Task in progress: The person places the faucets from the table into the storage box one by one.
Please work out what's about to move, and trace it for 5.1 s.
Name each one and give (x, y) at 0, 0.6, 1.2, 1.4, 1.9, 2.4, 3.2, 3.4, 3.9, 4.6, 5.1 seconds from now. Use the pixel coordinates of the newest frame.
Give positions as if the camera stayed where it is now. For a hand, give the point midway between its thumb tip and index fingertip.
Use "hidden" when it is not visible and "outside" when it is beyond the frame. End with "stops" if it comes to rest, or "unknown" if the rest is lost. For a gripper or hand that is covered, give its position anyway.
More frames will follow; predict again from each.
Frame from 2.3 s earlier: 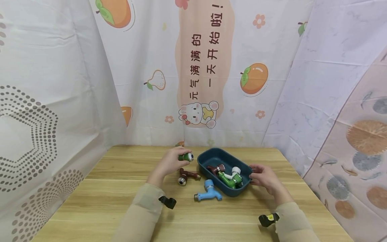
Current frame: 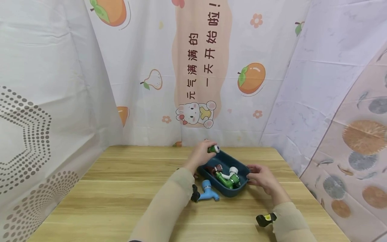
green faucet: (213, 149) (215, 152) (220, 163) stops
left hand: (216, 149) (217, 152) (219, 153) (218, 153) (217, 153) (216, 152) (214, 151) (213, 150) (210, 151) (200, 150) (194, 151)

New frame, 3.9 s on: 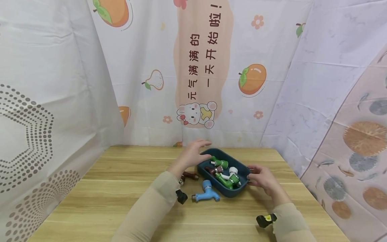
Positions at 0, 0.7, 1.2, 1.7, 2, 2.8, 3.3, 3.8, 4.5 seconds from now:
left hand: (210, 151) (201, 151) (195, 151) (192, 153) (190, 155) (187, 163) (185, 168) (184, 175) (183, 181)

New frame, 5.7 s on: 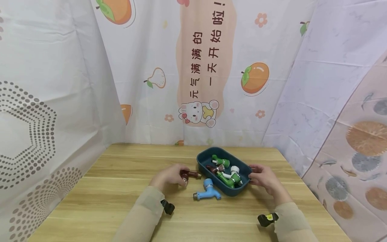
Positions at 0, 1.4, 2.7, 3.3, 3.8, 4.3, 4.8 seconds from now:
brown faucet: (189, 173) (187, 172) (183, 161) (184, 156) (184, 156) (187, 157) (194, 158)
left hand: (187, 180) (185, 178) (181, 166) (182, 161) (182, 161) (186, 162) (193, 163)

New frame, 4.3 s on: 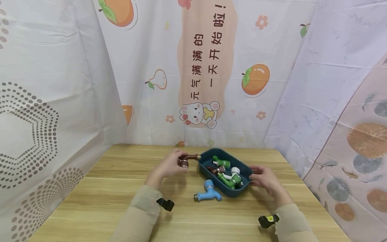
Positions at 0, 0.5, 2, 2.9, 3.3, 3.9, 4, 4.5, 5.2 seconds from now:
brown faucet: (188, 158) (195, 159) (211, 155) (222, 156) (228, 160) (233, 163) (234, 163) (236, 165) (235, 171)
left hand: (186, 163) (194, 164) (210, 159) (222, 161) (228, 164) (231, 168) (232, 169) stops

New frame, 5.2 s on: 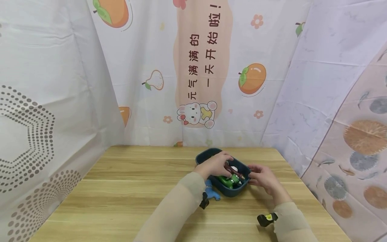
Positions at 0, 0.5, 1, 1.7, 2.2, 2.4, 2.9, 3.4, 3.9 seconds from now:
left hand: (232, 169) (231, 166) (228, 161) (221, 158) (214, 158) (211, 159) (206, 163) (203, 170) (202, 175)

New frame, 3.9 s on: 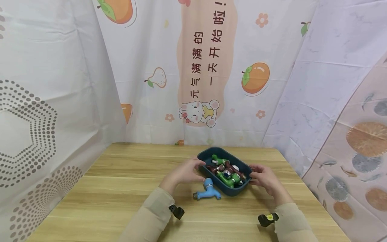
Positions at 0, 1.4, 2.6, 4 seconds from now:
left hand: (204, 174) (201, 193) (195, 195) (194, 190)

